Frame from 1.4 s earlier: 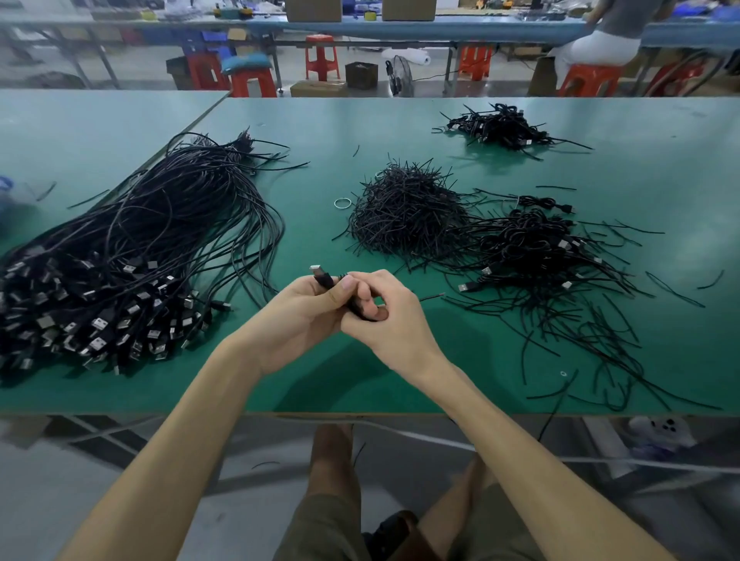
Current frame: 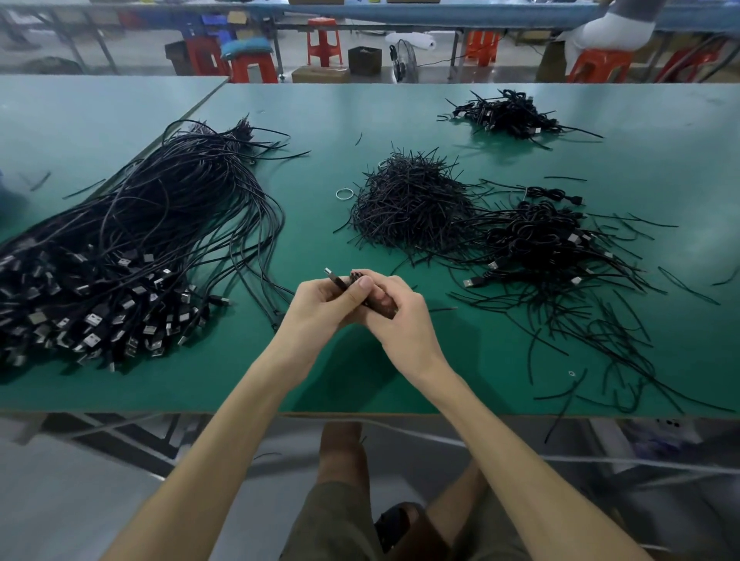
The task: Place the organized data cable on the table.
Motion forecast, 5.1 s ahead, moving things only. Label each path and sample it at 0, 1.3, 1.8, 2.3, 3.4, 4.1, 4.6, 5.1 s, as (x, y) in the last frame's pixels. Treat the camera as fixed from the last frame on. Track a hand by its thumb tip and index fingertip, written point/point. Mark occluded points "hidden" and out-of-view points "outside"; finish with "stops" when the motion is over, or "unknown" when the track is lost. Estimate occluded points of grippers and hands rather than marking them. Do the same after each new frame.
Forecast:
black USB data cable: (361, 295) (361, 290) (371, 288) (353, 241) (383, 258) (386, 261) (394, 268) (387, 264)
black twist tie: (441, 310) hidden hidden (406, 296) (393, 269) (384, 272) hidden hidden
left hand: (366, 282)/(380, 299) (367, 287)/(356, 281) (360, 290)/(351, 305) (349, 245)/(357, 262) (374, 254)/(380, 281) (377, 257)/(370, 283) (379, 264)/(371, 288) (375, 260)/(383, 288)
right hand: (355, 307)/(355, 273) (376, 301)/(382, 304) (391, 293)/(377, 289) (404, 292)/(411, 286) (398, 266)/(402, 268) (384, 269)/(389, 263) (380, 278)/(374, 254) (377, 270)/(375, 262)

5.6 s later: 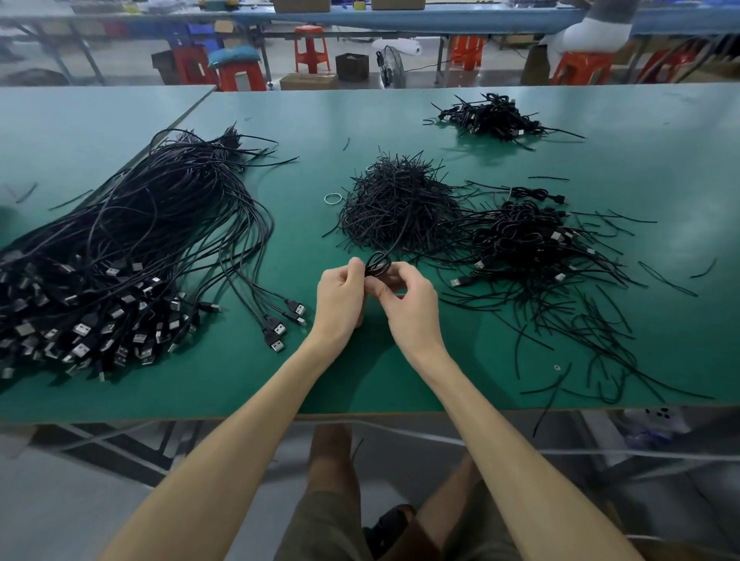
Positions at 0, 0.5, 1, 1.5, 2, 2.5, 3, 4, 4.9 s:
black USB data cable: (373, 267) (371, 270) (376, 272) (371, 274) (380, 273) (365, 282) (363, 283) (377, 280) (373, 284)
left hand: (354, 262)/(362, 297) (355, 259)/(347, 291) (359, 262)/(361, 281) (357, 269)/(375, 279) (365, 262)/(373, 278) (336, 289)/(379, 237) (358, 286)/(353, 273) (375, 280)/(371, 271) (346, 278)/(380, 271)
right hand: (368, 277)/(373, 277) (370, 285)/(371, 283) (378, 287)/(376, 290) (372, 287)/(369, 289) (382, 283)/(385, 291) (372, 287)/(369, 289) (361, 294)/(360, 295) (366, 290)/(366, 292) (367, 288)/(365, 296)

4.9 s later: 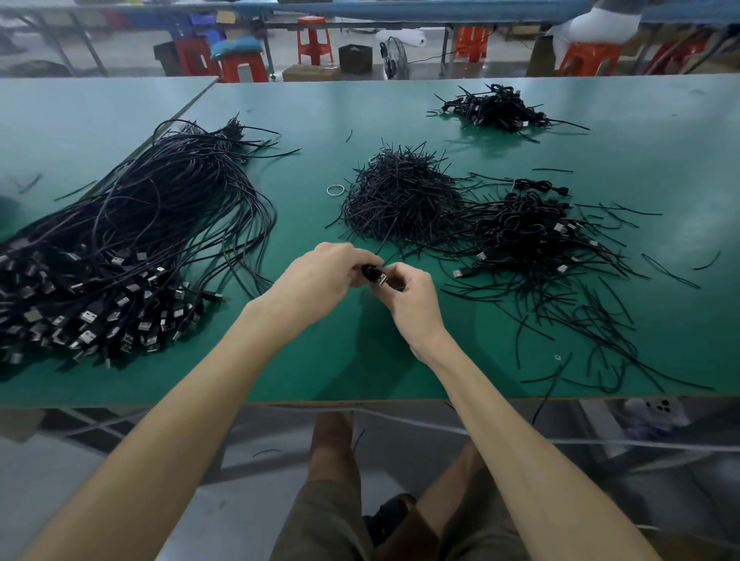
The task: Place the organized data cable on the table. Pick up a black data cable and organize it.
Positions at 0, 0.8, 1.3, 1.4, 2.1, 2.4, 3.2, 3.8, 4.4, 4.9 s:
black USB data cable: (375, 274) (374, 264) (369, 274) (367, 274) (367, 260) (376, 258) (480, 238) hidden hidden hidden
black USB data cable: hidden hidden hidden hidden hidden hidden (286, 283) (349, 281) (351, 252) (354, 250)
left hand: (348, 268)/(382, 261) (372, 243)/(369, 254) (359, 274)/(378, 266) (369, 275)/(372, 270) (362, 256)/(345, 272) (367, 266)/(363, 264) (280, 292)/(290, 278) (349, 288)/(347, 286) (349, 220)/(369, 237) (346, 195)/(396, 248)
right hand: (368, 278)/(367, 285) (371, 275)/(371, 285) (371, 278)/(368, 280) (369, 279)/(367, 282) (366, 283)/(364, 287) (383, 271)/(377, 275) (490, 235)/(481, 241) (455, 260)/(454, 246) (349, 284)/(350, 308) (377, 294)/(378, 309)

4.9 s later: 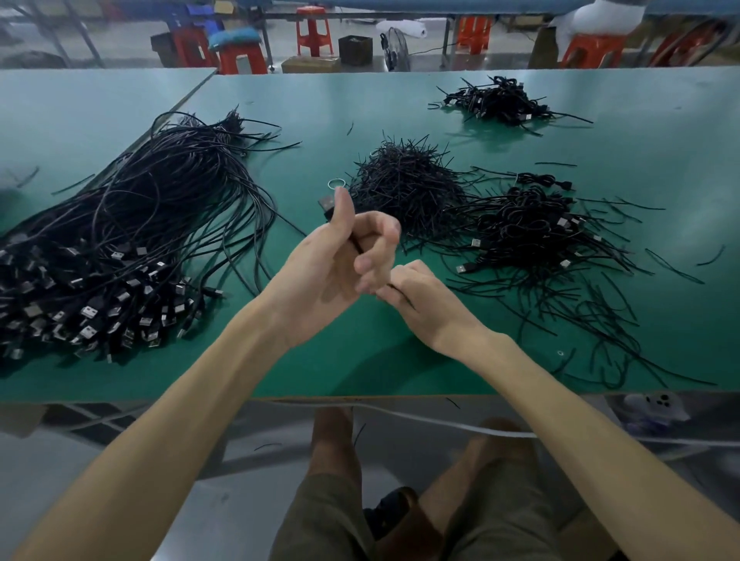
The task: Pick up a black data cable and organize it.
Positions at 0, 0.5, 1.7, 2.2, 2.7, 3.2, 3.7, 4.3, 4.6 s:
black USB data cable: (356, 245) (372, 288) (366, 299) (330, 250) (344, 271) (330, 253) (348, 270) (371, 269) (365, 268)
left hand: (349, 189)/(400, 243) (394, 292)/(380, 315) (385, 303)/(370, 343) (306, 209)/(352, 200) (359, 264)/(383, 289) (331, 216)/(348, 226) (343, 228)/(356, 250) (385, 252)/(404, 274) (376, 257)/(390, 279)
right hand: (379, 290)/(381, 304) (384, 269)/(394, 289) (380, 260)/(412, 306) (360, 277)/(376, 318) (358, 245)/(376, 289) (356, 267)/(358, 299) (344, 287)/(348, 249) (363, 278)/(361, 272) (357, 277)/(354, 266)

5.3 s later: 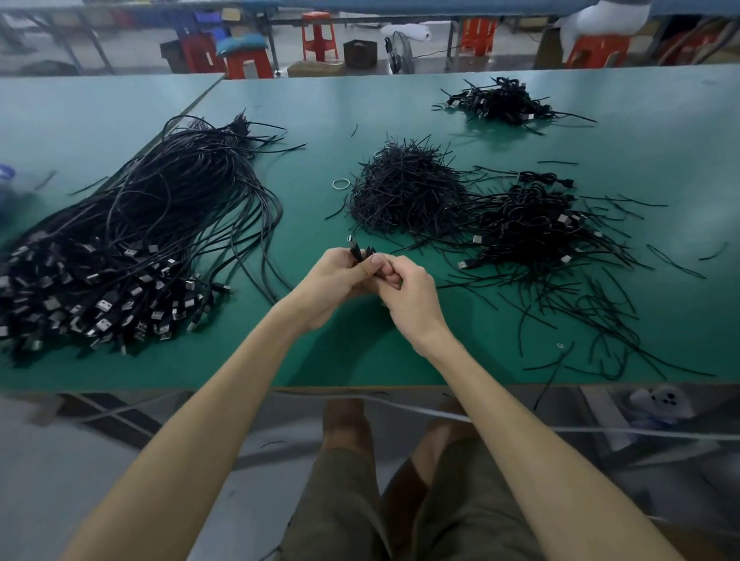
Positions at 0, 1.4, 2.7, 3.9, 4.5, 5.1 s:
black USB data cable: (364, 257) (351, 267) (329, 230) (350, 240) (355, 247) (362, 258)
left hand: (380, 262)/(388, 277) (349, 259)/(342, 259) (319, 227)/(326, 254) (341, 232)/(334, 264) (344, 237)/(342, 271) (351, 252)/(341, 273)
right hand: (374, 277)/(368, 260) (364, 282)/(357, 277) (386, 236)/(398, 241) (356, 266)/(363, 276) (358, 270)/(366, 279) (351, 262)/(356, 238)

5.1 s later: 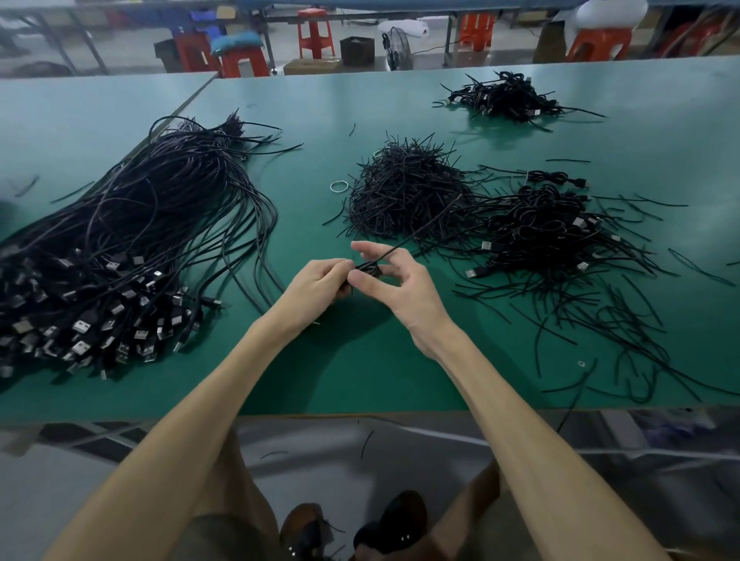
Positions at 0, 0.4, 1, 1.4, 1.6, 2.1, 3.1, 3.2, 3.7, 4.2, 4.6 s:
black USB data cable: (363, 270) (358, 270) (353, 265) (351, 261) (356, 264) (356, 265) (357, 270) stops
left hand: (351, 263)/(340, 287) (348, 259)/(371, 281) (343, 254)/(343, 282) (340, 250)/(335, 279) (346, 252)/(341, 282) (345, 251)/(342, 285) (348, 254)/(346, 291) (347, 253)/(352, 290) (346, 256)/(350, 267) (322, 277)/(366, 237) (345, 273)/(363, 241)
right hand: (350, 275)/(356, 248) (347, 284)/(352, 265) (357, 281)/(354, 282) (357, 268)/(352, 279) (356, 280)/(356, 282) (352, 283)/(350, 291) (359, 285)/(361, 304) (360, 284)/(361, 302) (366, 280)/(374, 299) (366, 278)/(372, 296) (367, 273)/(363, 288)

